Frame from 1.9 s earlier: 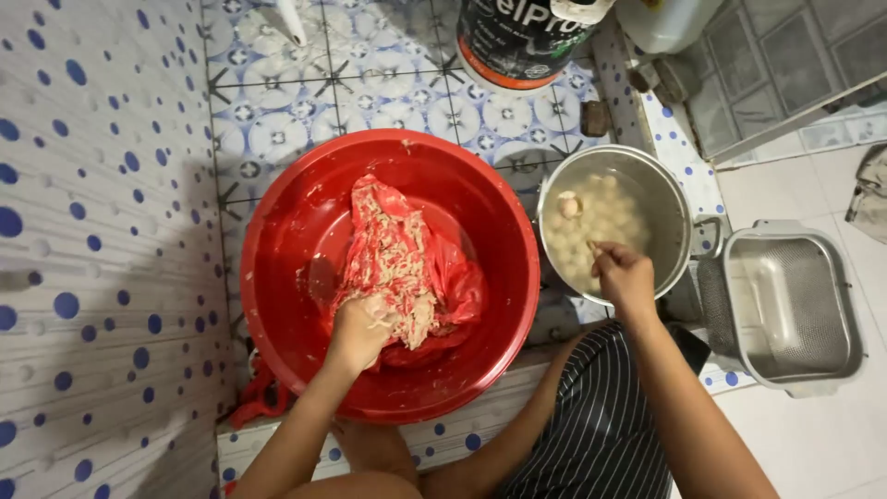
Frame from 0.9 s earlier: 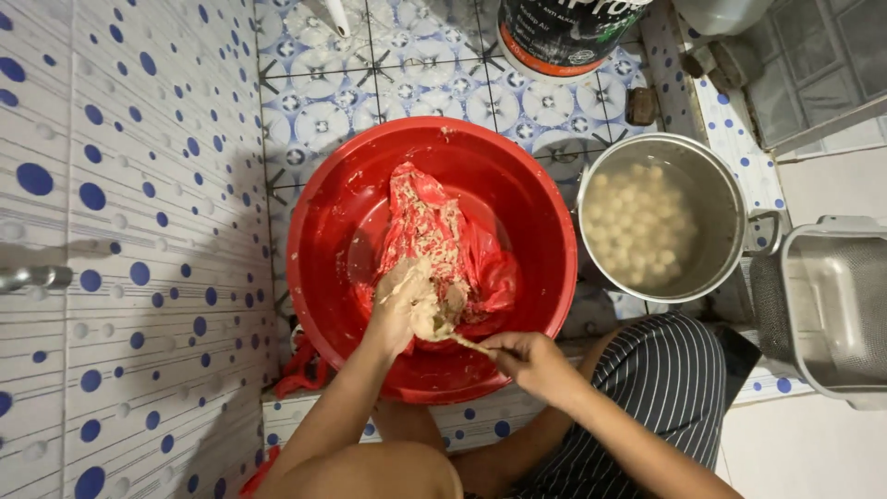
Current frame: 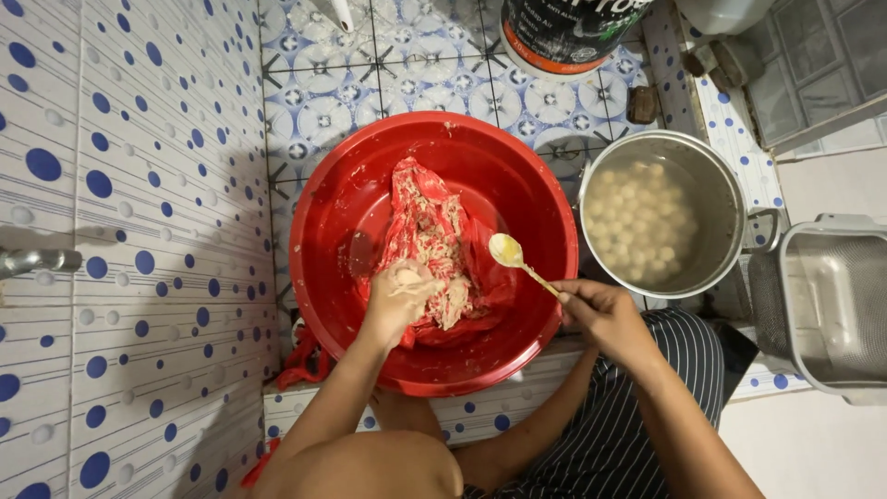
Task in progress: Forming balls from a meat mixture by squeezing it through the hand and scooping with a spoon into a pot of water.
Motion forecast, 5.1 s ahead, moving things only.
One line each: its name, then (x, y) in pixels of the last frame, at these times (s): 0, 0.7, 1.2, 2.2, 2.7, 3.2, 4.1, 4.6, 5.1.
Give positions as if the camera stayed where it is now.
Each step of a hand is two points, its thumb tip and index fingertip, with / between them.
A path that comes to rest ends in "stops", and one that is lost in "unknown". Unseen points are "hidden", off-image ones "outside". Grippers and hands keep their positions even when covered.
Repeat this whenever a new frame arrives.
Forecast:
gold metal spoon: (527, 269) (532, 274) (528, 273) (527, 275) (525, 275) (491, 269) (442, 301) (527, 280) (626, 210)
beige meatball: hidden hidden hidden hidden (415, 280) (420, 275) (419, 290) (509, 258) (610, 188)
left hand: (438, 283)/(427, 275) (456, 299)/(445, 283) (416, 268)/(409, 276) (446, 279)/(443, 276) (445, 290)/(428, 300) (455, 293)/(445, 267) (426, 305)/(432, 291) (430, 304)/(430, 295) (435, 307)/(426, 306)
right hand: (558, 297)/(545, 287) (564, 304)/(557, 291) (561, 303)/(553, 291) (560, 303)/(552, 292) (559, 304)/(551, 292) (533, 311)/(518, 292) (483, 340)/(464, 321) (548, 306)/(543, 319) (634, 237)/(630, 227)

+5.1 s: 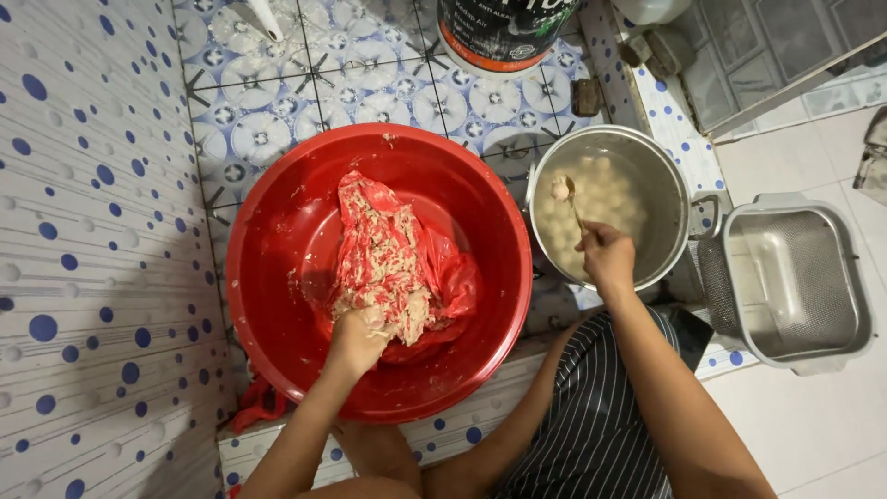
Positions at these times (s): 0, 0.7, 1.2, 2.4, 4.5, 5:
gold metal spoon: (577, 211) (561, 243) (551, 249) (478, 277) (486, 289) (446, 317)
lump of beige meat mixture: (394, 313) (385, 321) (389, 313) (355, 307) (392, 321) (383, 312)
red plastic bag: (399, 265) (399, 265) (399, 265) (395, 285) (383, 278) (390, 279)
left hand: (395, 329)/(386, 328) (395, 322)/(392, 323) (420, 329)/(423, 315) (345, 312)/(345, 292) (399, 310)/(405, 302) (390, 326)/(390, 303)
right hand: (587, 237)/(583, 228) (576, 279)/(572, 265) (566, 281)/(560, 270) (505, 306)/(492, 293) (510, 322)/(499, 309) (477, 345)/(463, 331)

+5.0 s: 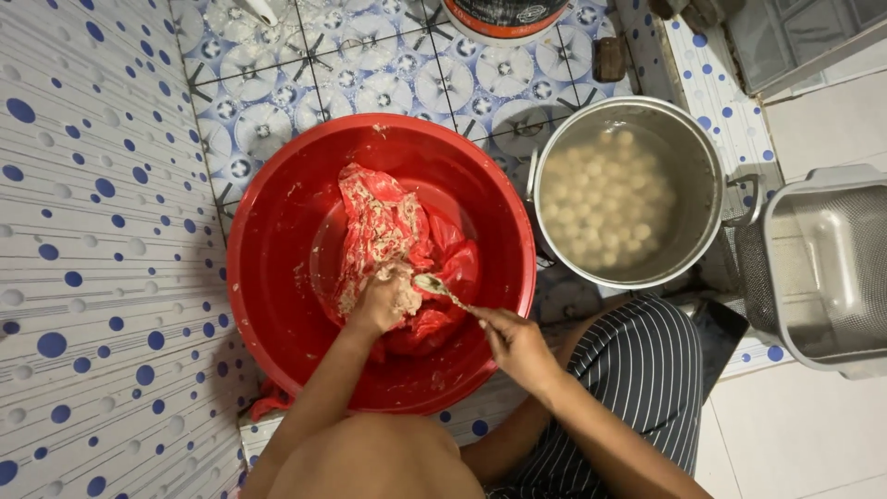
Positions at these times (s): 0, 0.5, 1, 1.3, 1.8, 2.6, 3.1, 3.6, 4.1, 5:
gold metal spoon: (452, 297) (464, 287) (472, 282) (448, 275) (399, 277) (422, 287) (424, 288) (438, 289) (421, 292) (439, 284)
lump of beige meat mixture: (396, 290) (399, 286) (396, 285) (369, 289) (361, 291) (385, 294) (379, 297) (361, 275) (359, 289) (350, 281)
left hand: (402, 304)/(404, 281) (415, 290)/(414, 272) (401, 273)/(404, 269) (386, 299)/(374, 272) (366, 293)/(360, 260) (394, 301)/(395, 289) (390, 305)/(387, 288) (384, 274)/(366, 249) (364, 271)/(360, 261) (352, 257)/(357, 255)
right hand: (484, 325)/(469, 310) (492, 318)/(480, 306) (498, 313)/(486, 300) (479, 306)/(462, 292) (439, 302)/(425, 291) (452, 299)/(450, 297) (456, 306)/(455, 308) (476, 307)/(475, 311) (469, 316)/(446, 303) (479, 308)/(463, 297)

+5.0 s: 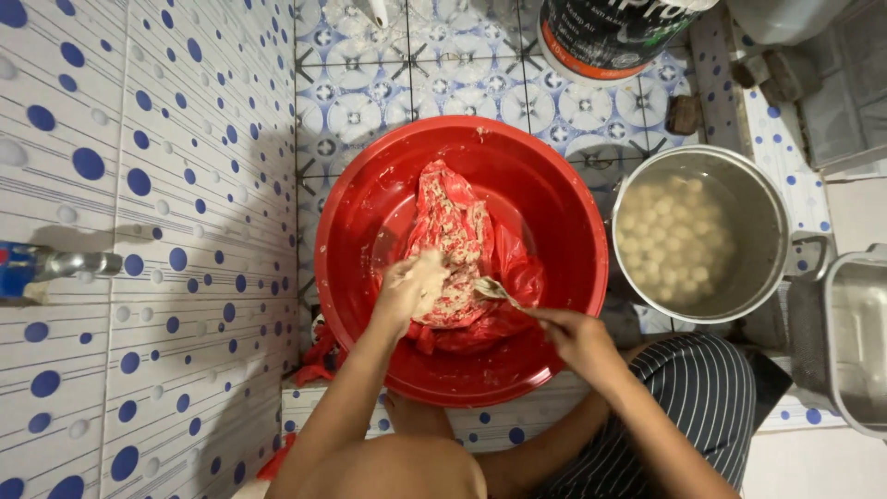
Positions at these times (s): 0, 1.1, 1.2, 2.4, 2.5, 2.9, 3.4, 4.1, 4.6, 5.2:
gold metal spoon: (509, 299) (534, 312) (536, 305) (507, 287) (499, 286) (477, 301) (546, 296) stops
lump of beige meat mixture: (423, 280) (442, 285) (441, 289) (438, 301) (441, 303) (444, 309) (439, 291) (443, 295) stops
left hand: (431, 258)/(433, 257) (463, 283)/(460, 265) (465, 286)/(454, 266) (445, 270)/(453, 264) (420, 249)/(461, 270) (433, 259)/(455, 275) (454, 277)/(444, 253) (467, 287)/(463, 273) (464, 282)/(454, 284) (470, 291)/(458, 284)
right hand: (544, 330)/(530, 316) (569, 345)/(555, 327) (571, 340)/(559, 321) (543, 331)/(534, 309) (535, 334)/(524, 310) (527, 339)/(508, 315) (573, 342)/(568, 318) stops

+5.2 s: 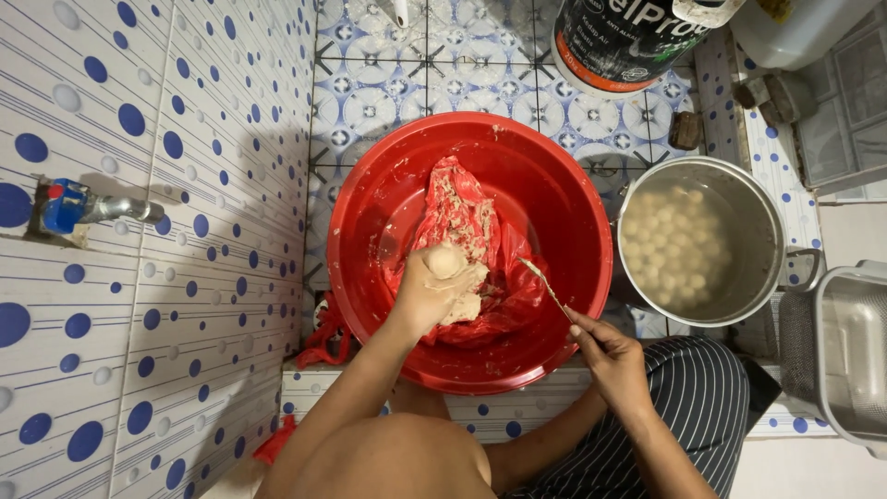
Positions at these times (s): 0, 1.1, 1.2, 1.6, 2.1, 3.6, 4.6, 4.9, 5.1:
gold metal spoon: (549, 288) (519, 253) (522, 254) (536, 252) (506, 259) (735, 228) (648, 273) (653, 272) (656, 272)
lump of beige meat mixture: (453, 281) (461, 277) (459, 274) (470, 266) (469, 275) (434, 279) (457, 262) (430, 260) (421, 261)
beige meatball: (443, 261) (459, 257) (461, 255) (472, 251) (469, 255) (722, 213) hidden hidden hidden
left hand: (477, 276)/(466, 268) (493, 272)/(474, 274) (488, 257)/(479, 266) (507, 273)/(494, 249) (510, 265)/(493, 269) (426, 292)/(426, 288) (471, 284)/(449, 282) (438, 252)/(437, 231) (440, 249)/(426, 245)
right hand: (572, 332)/(569, 309) (566, 299)/(550, 278) (567, 299)/(552, 278) (572, 295)/(559, 277) (549, 298)/(532, 282) (742, 257)/(734, 246) (659, 317)/(656, 303) (664, 313)/(662, 300) (666, 311)/(665, 298)

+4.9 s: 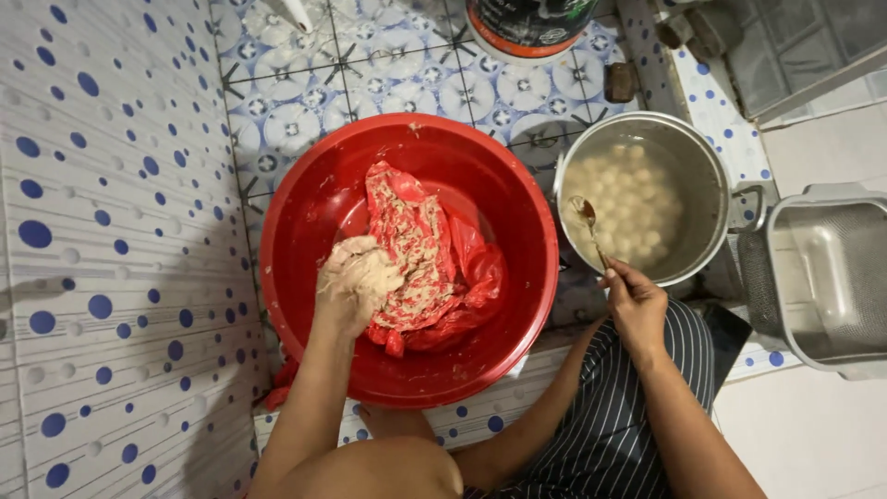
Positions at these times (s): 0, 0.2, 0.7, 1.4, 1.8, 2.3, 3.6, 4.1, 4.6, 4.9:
gold metal spoon: (593, 234) (597, 234) (596, 231) (596, 231) (595, 231) (596, 231) (440, 267) (408, 282) (432, 303) (555, 239)
lump of beige meat mixture: (364, 273) (355, 277) (376, 284) (396, 290) (402, 292) (399, 295) (391, 293) (396, 300) (401, 294) (402, 294)
beige meatball: hidden hidden hidden (386, 267) (395, 276) (394, 274) (383, 276) (383, 276) (404, 286) (534, 215)
left hand: (370, 264)/(366, 241) (372, 259)/(357, 259) (363, 247)/(389, 261) (412, 283)/(401, 278) (433, 288)/(422, 270) (415, 282)/(403, 280) (425, 284)/(408, 272) (423, 283)/(412, 286) (424, 288)/(417, 276) (424, 290)/(415, 277)
right hand: (611, 274)/(607, 261) (614, 271)/(610, 258) (615, 268)/(611, 255) (613, 268)/(610, 255) (612, 267)/(609, 254) (615, 267)/(611, 252) (493, 305)/(474, 290) (461, 316)/(439, 302) (479, 322)/(465, 316) (581, 273)/(570, 286)

